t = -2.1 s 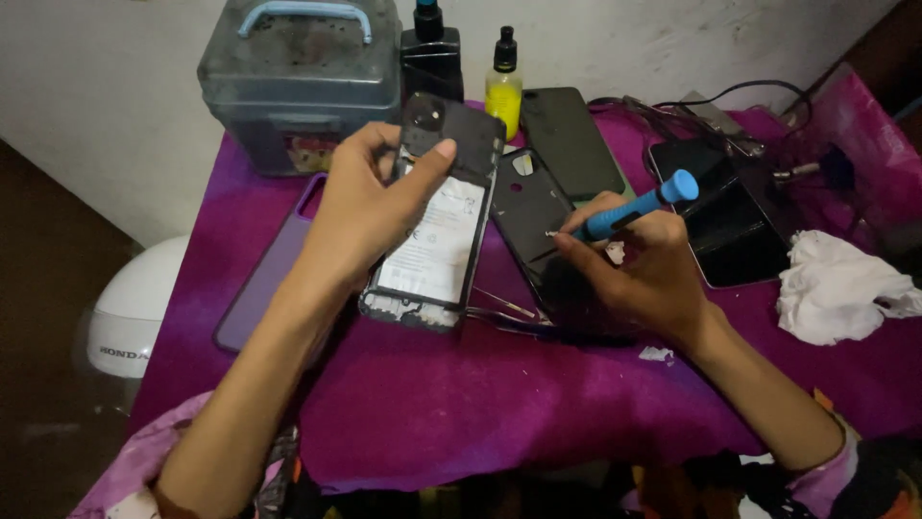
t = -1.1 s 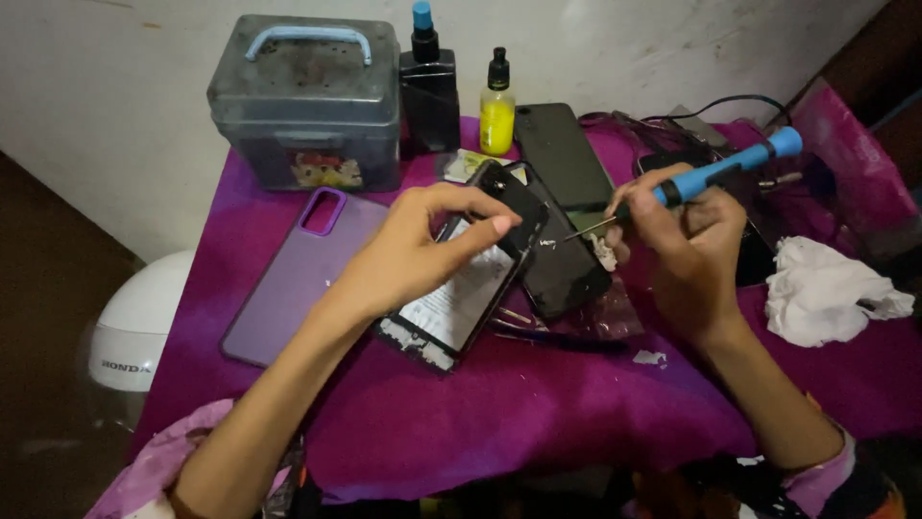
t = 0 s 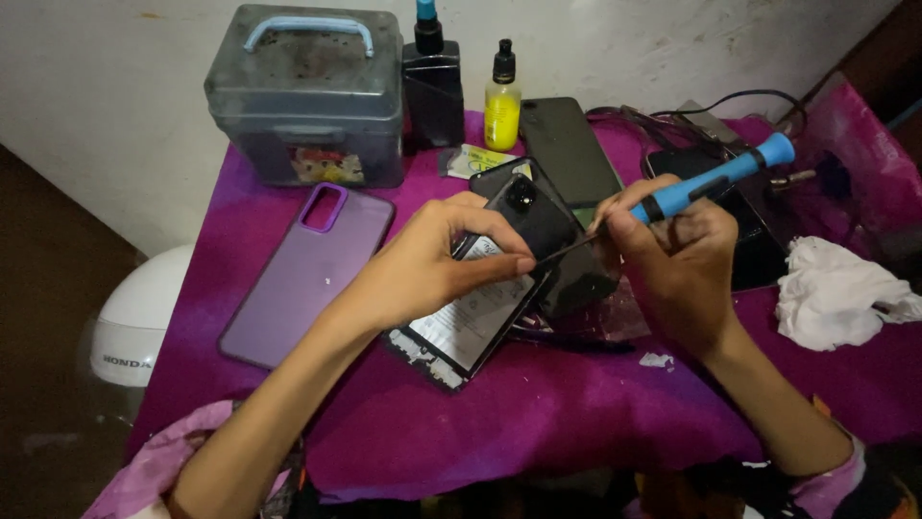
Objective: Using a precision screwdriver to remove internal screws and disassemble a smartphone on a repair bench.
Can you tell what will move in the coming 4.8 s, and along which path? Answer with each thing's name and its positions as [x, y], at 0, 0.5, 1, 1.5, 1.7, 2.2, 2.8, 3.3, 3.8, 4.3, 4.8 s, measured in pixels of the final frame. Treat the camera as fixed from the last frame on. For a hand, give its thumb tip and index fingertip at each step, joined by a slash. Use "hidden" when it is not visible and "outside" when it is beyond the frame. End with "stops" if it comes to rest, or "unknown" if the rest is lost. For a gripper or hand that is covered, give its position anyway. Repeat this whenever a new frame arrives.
blue precision screwdriver: [677, 199] [702, 255] [702, 263] [702, 262] [704, 262] [706, 262] [749, 258] [755, 247] [727, 249] [709, 226] [694, 245]
left hand: [533, 265]/[538, 255] [533, 252]/[534, 258] [535, 243]/[534, 254] [536, 244]/[535, 253] [537, 245]/[534, 254] [536, 247]/[536, 254] [539, 259]/[547, 231] [539, 263]/[552, 210] [534, 244]/[546, 243] [519, 247]/[540, 233] [515, 248]/[537, 230]
right hand: [607, 207]/[609, 219] [612, 253]/[630, 239] [616, 256]/[632, 243] [621, 255]/[635, 244] [620, 253]/[638, 242] [622, 253]/[639, 243] [675, 246]/[670, 241] [674, 227]/[685, 229] [629, 244]/[642, 227] [617, 225]/[635, 210] [601, 242]/[625, 223]

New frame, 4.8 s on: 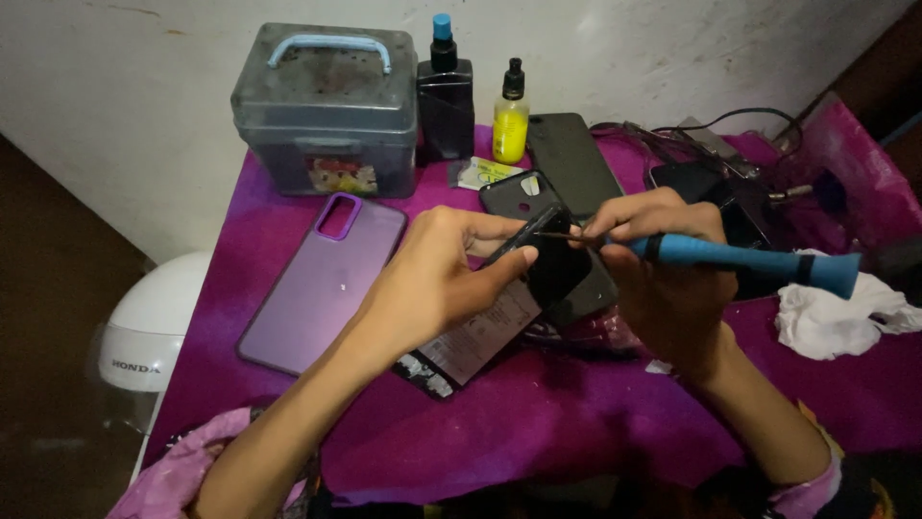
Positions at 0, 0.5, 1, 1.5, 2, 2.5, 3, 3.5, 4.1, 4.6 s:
opened smartphone with exposed battery: [491, 298] [490, 299] [489, 299] [485, 296] [490, 306] [491, 309] [490, 315] stops
blue precision screwdriver: [702, 252] [681, 277] [656, 196] [605, 185] [625, 171] [632, 185] [653, 194] [640, 180] [646, 229] [635, 197]
left hand: [528, 255]/[548, 238] [529, 255]/[552, 242] [524, 245]/[547, 216] [513, 238]/[530, 204] [518, 248]/[540, 218] [523, 253]/[536, 216] [525, 258]/[538, 223] [525, 256]/[538, 223] [518, 264]/[536, 227] [520, 266]/[546, 238]
right hand: [612, 249]/[635, 232] [590, 264]/[614, 247] [564, 227]/[585, 204] [548, 224]/[558, 193] [553, 214]/[564, 179] [550, 213]/[574, 196] [559, 215]/[582, 205] [599, 233]/[572, 167] [546, 240]/[566, 231] [556, 236]/[577, 159]

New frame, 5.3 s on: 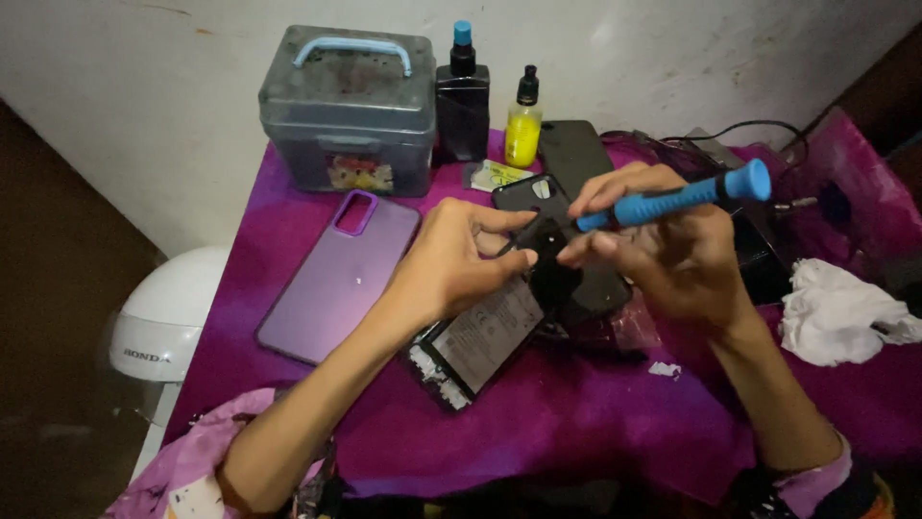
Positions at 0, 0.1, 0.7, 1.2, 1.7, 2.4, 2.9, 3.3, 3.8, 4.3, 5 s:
opened smartphone with exposed battery: [496, 310] [495, 310] [495, 311] [493, 312] [493, 313] [491, 309] [491, 311] [491, 310] [501, 314] [501, 314] [515, 309]
blue precision screwdriver: [663, 205] [658, 204] [664, 201] [657, 215] [665, 220] [671, 218] [669, 234] [674, 237] [692, 214] [687, 226] [702, 255]
left hand: [527, 258]/[538, 220] [526, 254]/[536, 216] [530, 255]/[536, 221] [526, 256]/[533, 217] [531, 256]/[535, 216] [527, 255]/[530, 212] [532, 258]/[536, 214] [533, 256]/[539, 215] [540, 262]/[555, 224] [543, 254]/[557, 216] [540, 272]/[564, 211]
right hand: [594, 238]/[599, 205] [583, 228]/[590, 192] [569, 226]/[594, 206] [575, 237]/[603, 213] [563, 233]/[598, 224] [580, 239]/[596, 225] [565, 238]/[597, 227] [568, 238]/[603, 231] [570, 240]/[607, 220] [599, 242]/[616, 204] [587, 250]/[625, 229]

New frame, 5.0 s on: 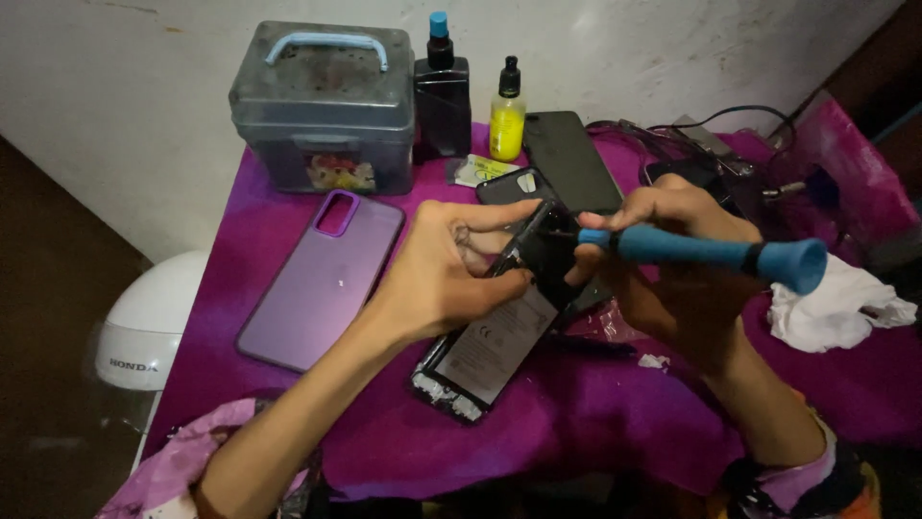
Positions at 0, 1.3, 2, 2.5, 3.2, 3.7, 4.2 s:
opened smartphone with exposed battery: [503, 308] [509, 298] [496, 275] [497, 274] [483, 275] [477, 270] [505, 246]
blue precision screwdriver: [689, 249] [768, 158] [718, 154] [722, 157] [746, 138] [607, 176] [668, 171]
left hand: [528, 270]/[550, 207] [527, 278]/[547, 207] [515, 250]/[531, 177] [516, 251]/[531, 181] [511, 239]/[515, 184] [503, 232]/[510, 175] [516, 258]/[521, 231]
right hand: [573, 247]/[611, 225] [696, 149]/[699, 156] [678, 152]/[683, 155] [678, 155]/[684, 164] [710, 136]/[694, 153] [560, 210]/[544, 196] [583, 199]/[589, 199]

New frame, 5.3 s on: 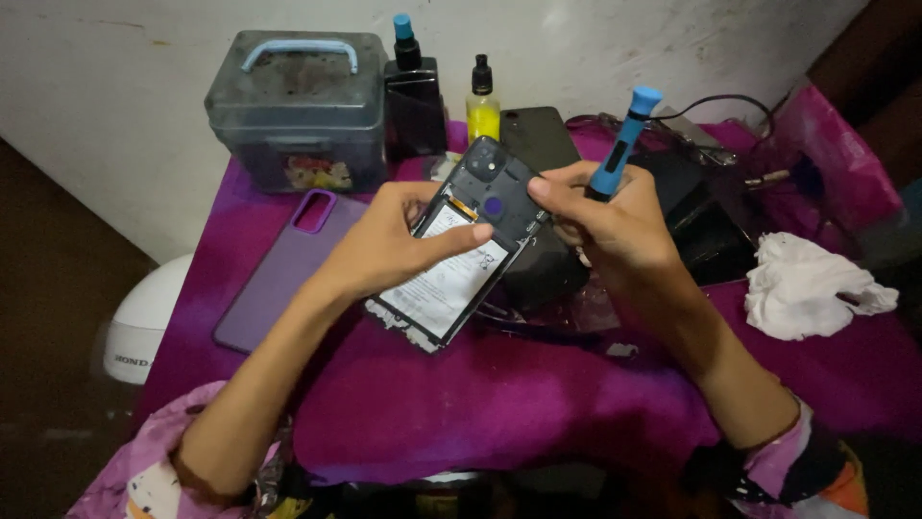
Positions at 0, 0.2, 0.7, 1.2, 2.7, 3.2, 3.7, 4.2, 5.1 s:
opened smartphone with exposed battery: [457, 245] [452, 239] [440, 246] [408, 245] [417, 254] [418, 254] [416, 255] [406, 254] [406, 254]
blue precision screwdriver: [615, 161] [593, 149] [604, 160] [562, 193] [549, 198] [544, 204] [558, 196] [572, 186] [576, 182]
black phone back cover: [536, 248] [536, 248] [536, 248] [536, 248] [514, 240] stops
left hand: [497, 244]/[487, 226] [486, 221]/[422, 244] [473, 217]/[429, 237] [439, 207]/[402, 201] [432, 250]/[396, 229] [442, 244]/[399, 236] [441, 242]/[407, 234] [508, 271]/[489, 258] [509, 270]/[501, 268]
right hand: [532, 188]/[534, 189] [541, 169]/[522, 181] [558, 189]/[560, 186] [522, 219]/[531, 224] [510, 224]/[515, 223] [508, 232]/[513, 230] [517, 217]/[522, 218] [533, 189]/[539, 200] [538, 186]/[541, 200]

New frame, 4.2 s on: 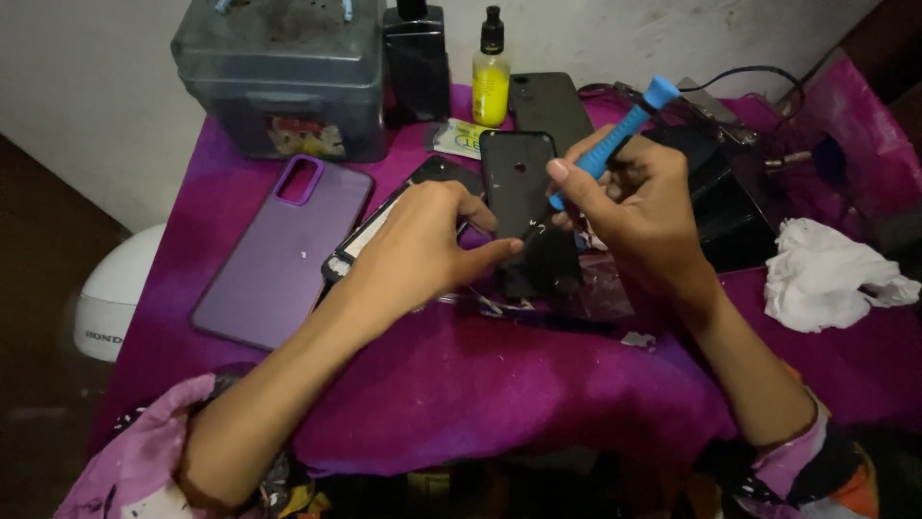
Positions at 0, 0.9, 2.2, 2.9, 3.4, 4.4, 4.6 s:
blue precision screwdriver: [595, 160] [601, 157] [614, 152] [614, 152] [652, 131] [660, 130] [661, 131]
left hand: [518, 253]/[496, 238] [516, 251]/[507, 249] [508, 260]/[502, 259] [503, 257]/[497, 256] [520, 242]/[530, 219] [537, 232]/[541, 223] [538, 237]/[540, 226]
right hand: [551, 163]/[556, 175] [557, 160]/[559, 175] [567, 149]/[569, 168] [567, 151]/[569, 166] [599, 121]/[592, 140] [611, 112]/[602, 147] [604, 113]/[594, 146]

